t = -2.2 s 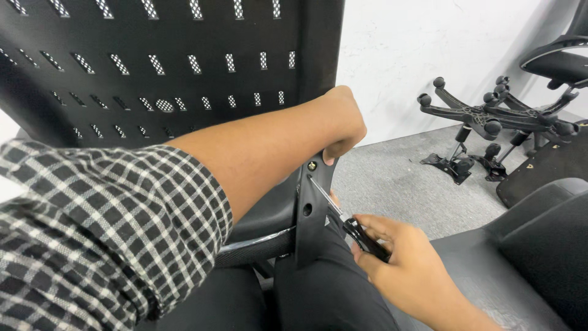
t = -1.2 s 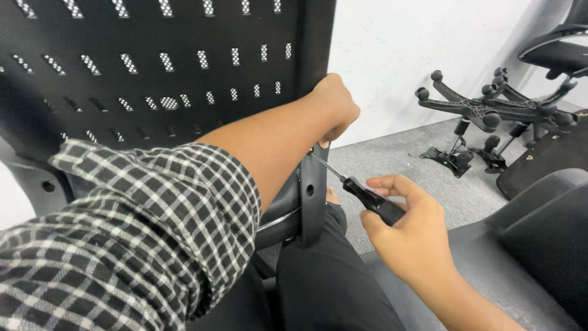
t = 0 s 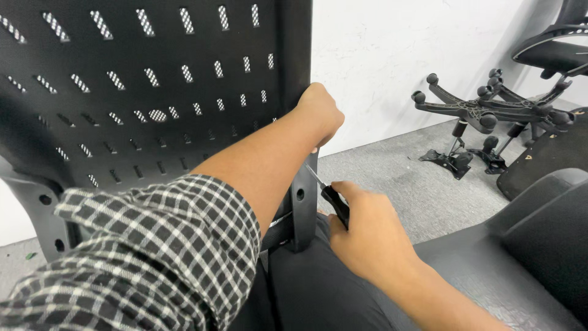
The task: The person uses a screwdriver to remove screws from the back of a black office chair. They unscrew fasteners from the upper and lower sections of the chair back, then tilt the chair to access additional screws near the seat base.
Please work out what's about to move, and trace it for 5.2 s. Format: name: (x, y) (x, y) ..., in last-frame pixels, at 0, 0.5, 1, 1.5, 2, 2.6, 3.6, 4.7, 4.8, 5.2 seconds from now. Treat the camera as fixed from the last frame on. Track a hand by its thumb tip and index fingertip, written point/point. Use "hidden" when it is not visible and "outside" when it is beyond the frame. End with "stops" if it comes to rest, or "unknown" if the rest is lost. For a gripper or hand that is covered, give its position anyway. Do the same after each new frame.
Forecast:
black-handled screwdriver: (330, 194) (331, 198) (336, 191) (338, 188) (340, 187) (339, 183) (333, 179) (347, 150) (338, 140) (354, 132)
left hand: (306, 144)/(314, 134) (307, 139)/(312, 134) (287, 172)/(312, 141) (293, 190)/(320, 121) (307, 157)/(290, 143) (307, 147)/(298, 150) (309, 149)/(295, 160) (306, 143)/(300, 152) (306, 141)/(300, 153) (303, 143)/(297, 157)
right hand: (332, 216)/(335, 187) (340, 196)/(329, 204) (334, 212)/(341, 185) (342, 198)/(331, 210) (338, 210)/(350, 194) (340, 206)/(352, 196) (346, 178)/(322, 188) (360, 175)/(356, 162) (345, 161)/(347, 152) (342, 145)/(342, 153)

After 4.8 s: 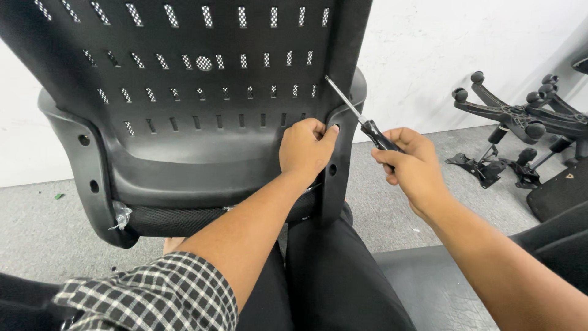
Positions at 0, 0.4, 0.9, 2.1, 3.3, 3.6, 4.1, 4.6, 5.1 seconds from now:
black-handled screwdriver: (370, 130) (388, 125) (368, 84) (367, 85) (369, 83) (366, 88) (370, 84) (383, 106) (376, 182)
left hand: (336, 127)/(328, 138) (332, 128)/(324, 142) (333, 128)/(323, 142) (337, 131)/(326, 140) (335, 149)/(317, 142) (327, 163)/(308, 145) (334, 153)/(318, 129) (343, 158)/(358, 74) (304, 158)/(351, 101)
right hand: (375, 153)/(377, 144) (372, 136)/(370, 145) (351, 98)/(348, 86) (344, 103)/(353, 98) (343, 119)/(349, 90) (343, 120)/(347, 96) (348, 103)/(355, 104) (353, 121)/(355, 93) (371, 197)/(361, 193)

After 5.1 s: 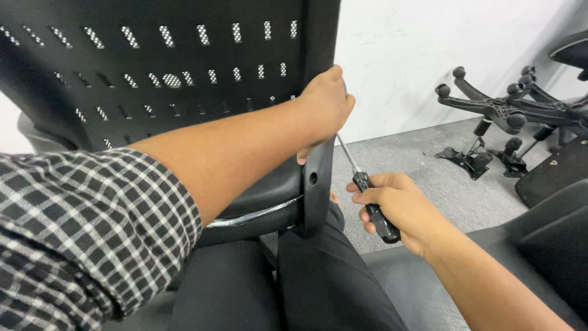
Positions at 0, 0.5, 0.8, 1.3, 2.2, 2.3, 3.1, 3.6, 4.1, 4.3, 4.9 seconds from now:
black-handled screwdriver: (362, 182) (351, 192) (357, 188) (350, 188) (337, 183) (333, 180) (338, 176) (331, 184) (335, 179) (334, 183) (341, 184)
left hand: (290, 163)/(333, 104) (326, 134)/(328, 115) (333, 137)/(336, 119) (332, 136)/(335, 115) (329, 135)/(334, 114) (330, 135)/(334, 113) (329, 135)/(334, 111) (327, 135)/(333, 112) (328, 134)/(333, 112) (328, 135)/(327, 116) (324, 166)/(332, 152)
right hand: (358, 197)/(349, 194) (354, 211)/(348, 201) (360, 207)/(352, 198) (366, 191)/(355, 203) (345, 183)/(336, 190) (349, 179)/(332, 189) (353, 183)/(347, 187) (327, 219)/(339, 175) (355, 184)/(341, 197) (363, 194)/(336, 199) (373, 182)/(342, 200)

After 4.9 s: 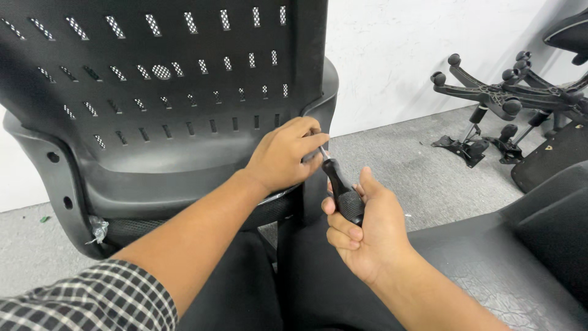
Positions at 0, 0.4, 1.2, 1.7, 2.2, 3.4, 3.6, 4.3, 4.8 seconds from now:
black-handled screwdriver: (334, 173) (325, 171) (333, 157) (329, 170) (330, 169) (339, 177) (334, 176) (331, 178) (337, 179)
left hand: (317, 155)/(324, 141) (313, 139)/(317, 128) (314, 139)/(296, 128) (321, 159)/(329, 149) (311, 155)/(318, 151) (335, 157)/(335, 165) (331, 160)/(332, 170) (335, 160)/(325, 171) (338, 154)/(330, 164)
right hand: (366, 170)/(335, 188) (327, 215)/(337, 165) (343, 168)/(368, 218) (345, 170)/(325, 203) (355, 176)/(324, 190) (345, 166)/(328, 182) (330, 186)/(330, 201) (332, 185)/(322, 200) (341, 167)/(322, 187)

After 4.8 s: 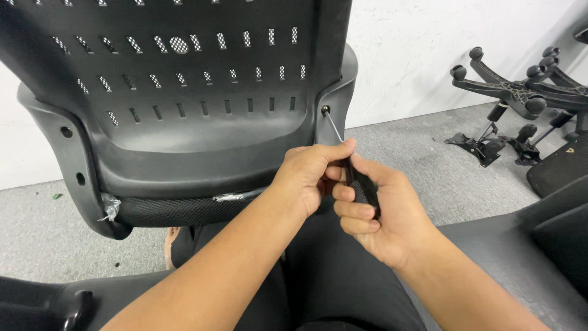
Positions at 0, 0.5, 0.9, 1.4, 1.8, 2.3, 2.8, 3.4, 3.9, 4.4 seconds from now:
black-handled screwdriver: (351, 168) (352, 165) (357, 179) (351, 177) (350, 179) (348, 167) (347, 159) (335, 161) (345, 150) (334, 154)
left hand: (353, 142)/(344, 152) (349, 128)/(330, 125) (340, 133)/(330, 84) (339, 104)/(336, 97) (330, 98)/(339, 92) (327, 96)/(327, 92) (320, 91)/(320, 95) (319, 93)/(322, 91) (325, 93)/(329, 90) (316, 94)/(322, 91)
right hand: (356, 155)/(336, 175) (351, 184)/(343, 189) (350, 196)/(354, 208) (345, 196)/(346, 208) (343, 194)/(346, 212) (350, 185)/(344, 192) (346, 173)/(352, 189) (344, 163)/(325, 174) (349, 166)/(352, 164) (350, 157)/(336, 161)

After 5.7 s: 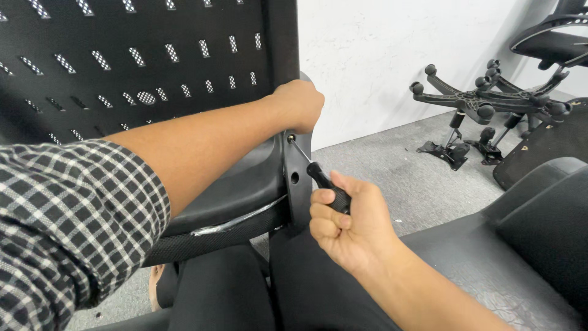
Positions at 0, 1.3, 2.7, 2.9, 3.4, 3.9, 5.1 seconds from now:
black-handled screwdriver: (317, 173) (313, 167) (312, 154) (308, 155) (310, 170) (310, 175) (319, 166)
left hand: (297, 121)/(304, 115) (294, 120)/(301, 116) (271, 150)/(300, 104) (275, 163)/(304, 106) (272, 154)/(308, 104) (276, 155)/(315, 102) (277, 152)/(307, 109)
right hand: (333, 173)/(332, 193) (314, 181)/(330, 190) (321, 193)/(314, 156) (325, 197)/(315, 158) (303, 180)/(303, 150) (325, 175)/(316, 185) (313, 177)/(319, 184)

